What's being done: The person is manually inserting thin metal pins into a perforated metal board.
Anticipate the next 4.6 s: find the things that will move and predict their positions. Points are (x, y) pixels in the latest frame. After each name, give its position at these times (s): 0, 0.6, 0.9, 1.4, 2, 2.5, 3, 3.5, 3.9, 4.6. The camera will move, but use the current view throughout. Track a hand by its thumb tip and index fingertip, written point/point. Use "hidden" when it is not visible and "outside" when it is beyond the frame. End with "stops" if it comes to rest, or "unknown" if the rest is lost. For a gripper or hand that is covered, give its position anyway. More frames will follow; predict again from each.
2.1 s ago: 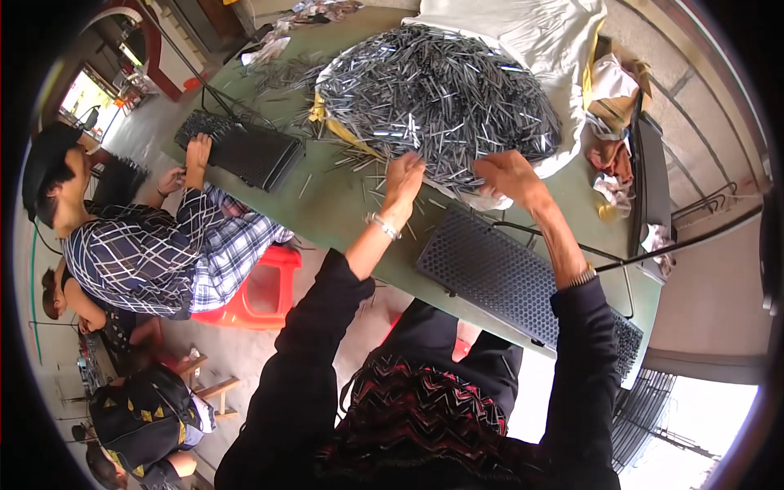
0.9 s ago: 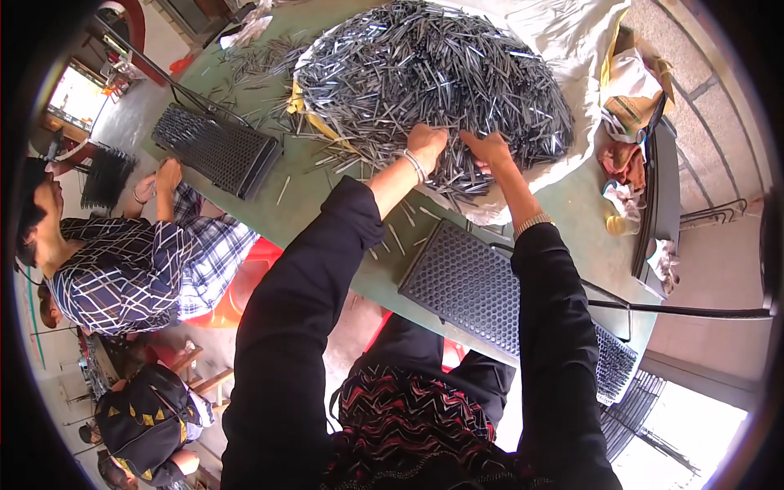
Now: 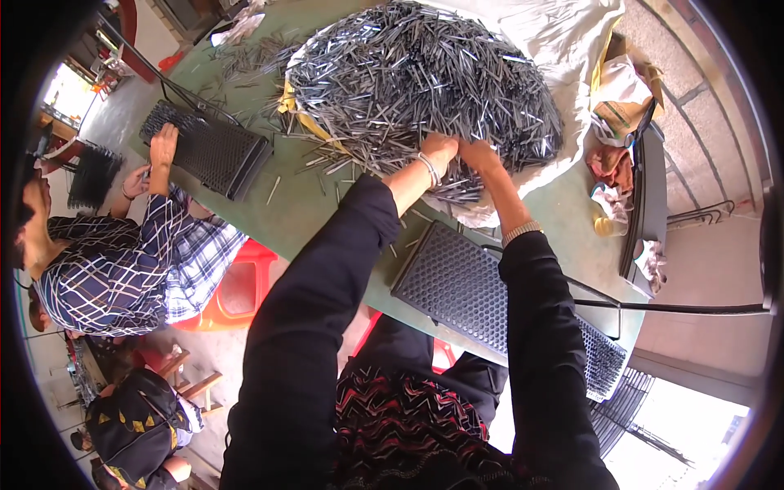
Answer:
bundle of thin metal pins: (458, 147) (480, 148) (480, 145) (485, 143) (491, 148) (485, 148) (461, 145) (424, 139) (417, 158) (413, 173)
left hand: (464, 132)/(454, 140) (482, 111)/(487, 132) (488, 117)/(489, 124) (488, 114)/(488, 121) (479, 107)/(481, 116) (488, 122)/(488, 134) (487, 140)/(481, 142) (432, 150)/(431, 153) (435, 181)/(422, 166) (423, 161)/(425, 165)
right hand: (459, 136)/(477, 148) (481, 138)/(488, 148) (482, 148)/(483, 139) (492, 149)/(488, 134) (522, 136)/(493, 138) (505, 145)/(489, 139) (480, 145)/(470, 144) (412, 149)/(451, 127) (406, 158)/(409, 157) (443, 135)/(432, 147)

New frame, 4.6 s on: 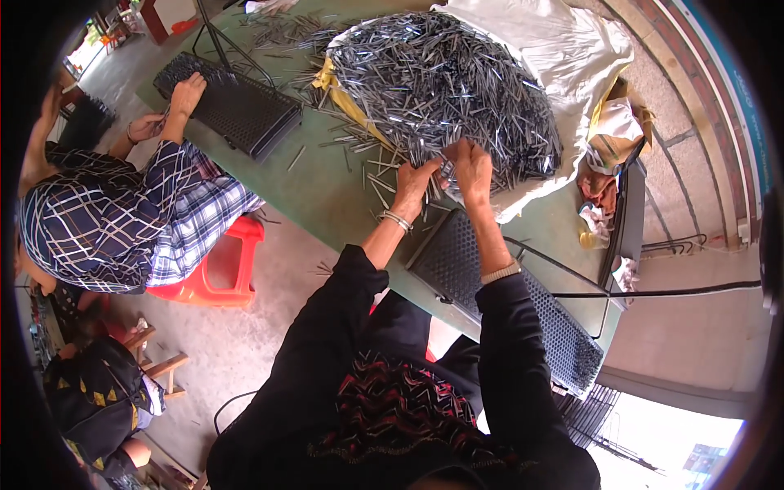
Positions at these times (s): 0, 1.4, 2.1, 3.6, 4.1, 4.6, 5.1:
bundle of thin metal pins: (431, 169) (409, 181) hidden (440, 206) (442, 183) (439, 175) (472, 212)
left hand: (442, 159)/(441, 164) (428, 186)/(419, 176) (434, 202)/(425, 185) (440, 174)/(453, 173) (437, 157)/(449, 164) (430, 145)/(446, 151) (474, 184)/(477, 187)
right hand: (465, 140)/(451, 150) (406, 165)/(409, 157) (415, 184)/(415, 173) (439, 218)/(452, 172) (430, 195)/(445, 171) (444, 183)/(451, 166) (505, 196)/(484, 181)

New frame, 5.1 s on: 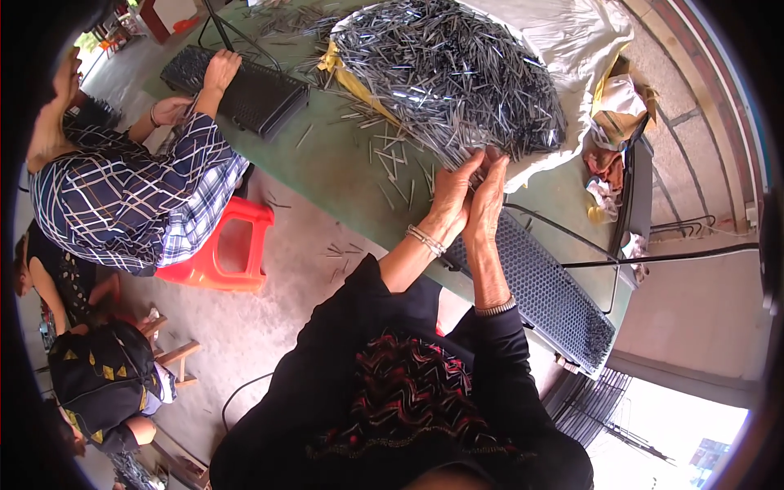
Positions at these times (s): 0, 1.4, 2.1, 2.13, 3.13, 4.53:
bundle of thin metal pins: (478, 178) (487, 201) (471, 205) (469, 207) (493, 260) (500, 263)
left hand: (478, 150)/(481, 153) (504, 221)/(496, 222) (501, 215)/(502, 221) (496, 210)/(499, 215) (512, 257)/(515, 259) (519, 263)/(518, 265)
right hand: (509, 160)/(488, 149) (513, 200)/(508, 179) (541, 198)/(536, 193) (547, 202)/(541, 197) (537, 228)/(541, 228) (548, 247)/(537, 250)

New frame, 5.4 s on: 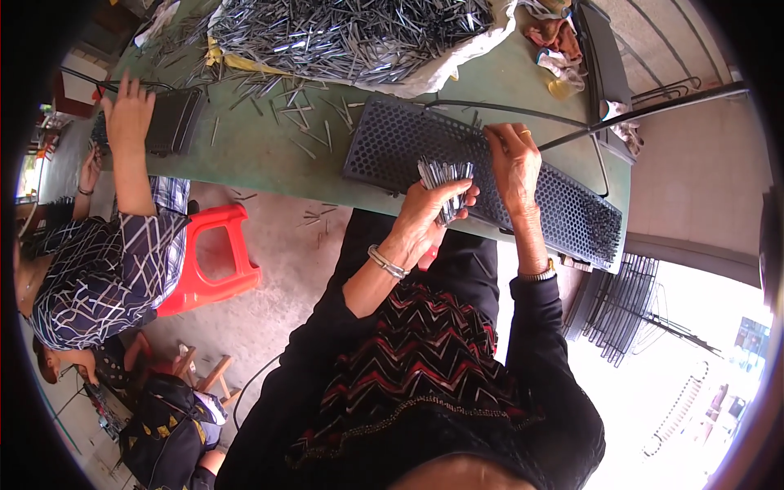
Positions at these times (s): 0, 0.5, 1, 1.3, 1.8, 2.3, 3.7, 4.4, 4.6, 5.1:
bundle of thin metal pins: (446, 186) (445, 186) (445, 192) (451, 192) (453, 190) (453, 193) (468, 218) (460, 216) stops
left hand: (467, 181)/(467, 178) (468, 182)/(471, 176) (469, 181)/(476, 182) (467, 175)/(477, 177) (478, 187)/(481, 187) (477, 191)/(480, 193) (489, 208)/(496, 205) (481, 207)/(489, 205) stops
right hand: (491, 134)/(492, 129) (481, 166)/(477, 164) (490, 168)/(489, 171) (487, 195)/(489, 184) (495, 174)/(489, 179) (488, 175)/(483, 176) (519, 138)/(520, 135) (514, 138)/(514, 134) (513, 139)/(513, 135) (505, 143)/(505, 136)

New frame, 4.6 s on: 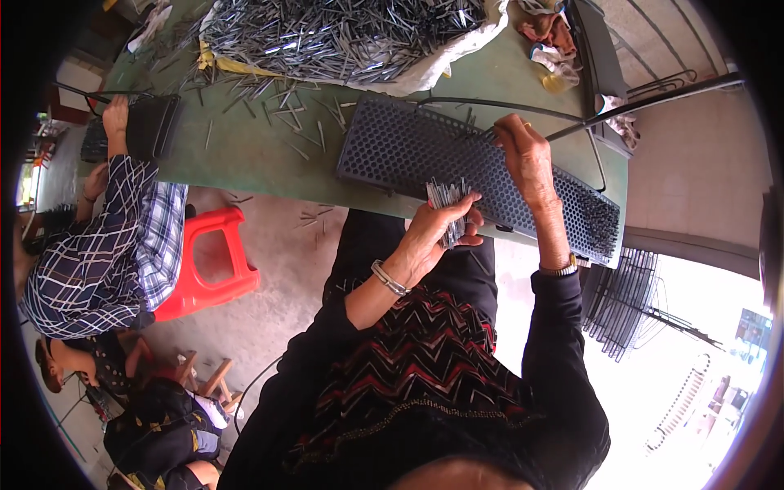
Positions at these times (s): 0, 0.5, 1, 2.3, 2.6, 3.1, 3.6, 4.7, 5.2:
thin metal pin: hidden hidden hidden hidden hidden (497, 188) (513, 163) hidden hidden
left hand: (470, 198)/(479, 199) (473, 198)/(477, 202) (467, 194)/(471, 198) (476, 194)/(480, 194) (478, 194)/(479, 197) (483, 195)/(484, 195) (478, 195)/(481, 199) (483, 198)/(488, 196) (488, 200)/(487, 197)
right hand: (503, 131)/(502, 126) (494, 134)/(494, 127) (497, 136)/(497, 128) (530, 148)/(529, 147) (509, 144)/(510, 143) (511, 180)/(508, 176) (525, 143)/(526, 143) (531, 149)/(531, 146) (515, 161)/(518, 155)

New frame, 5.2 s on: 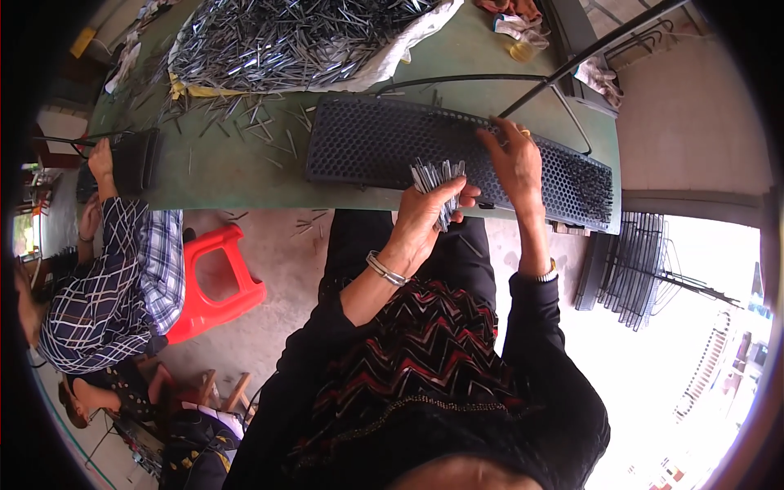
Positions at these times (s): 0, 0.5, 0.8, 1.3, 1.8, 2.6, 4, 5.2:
bundle of thin metal pins: (439, 189) (436, 189) (430, 185) (443, 193) (441, 195) (444, 196) (462, 210) (482, 210)
left hand: (461, 179)/(461, 177) (463, 182)/(466, 178) (458, 175)/(461, 175) (462, 179)/(471, 178) (460, 183)/(467, 181) (469, 190)/(472, 185) (481, 199)/(484, 198) (499, 195)/(504, 195)
right hand: (485, 134)/(488, 129) (471, 170)/(468, 172) (494, 148)/(492, 148) (509, 117)/(509, 116) (496, 123)/(498, 116) (478, 179)/(475, 180) (522, 134)/(523, 128) (540, 136)/(540, 130)

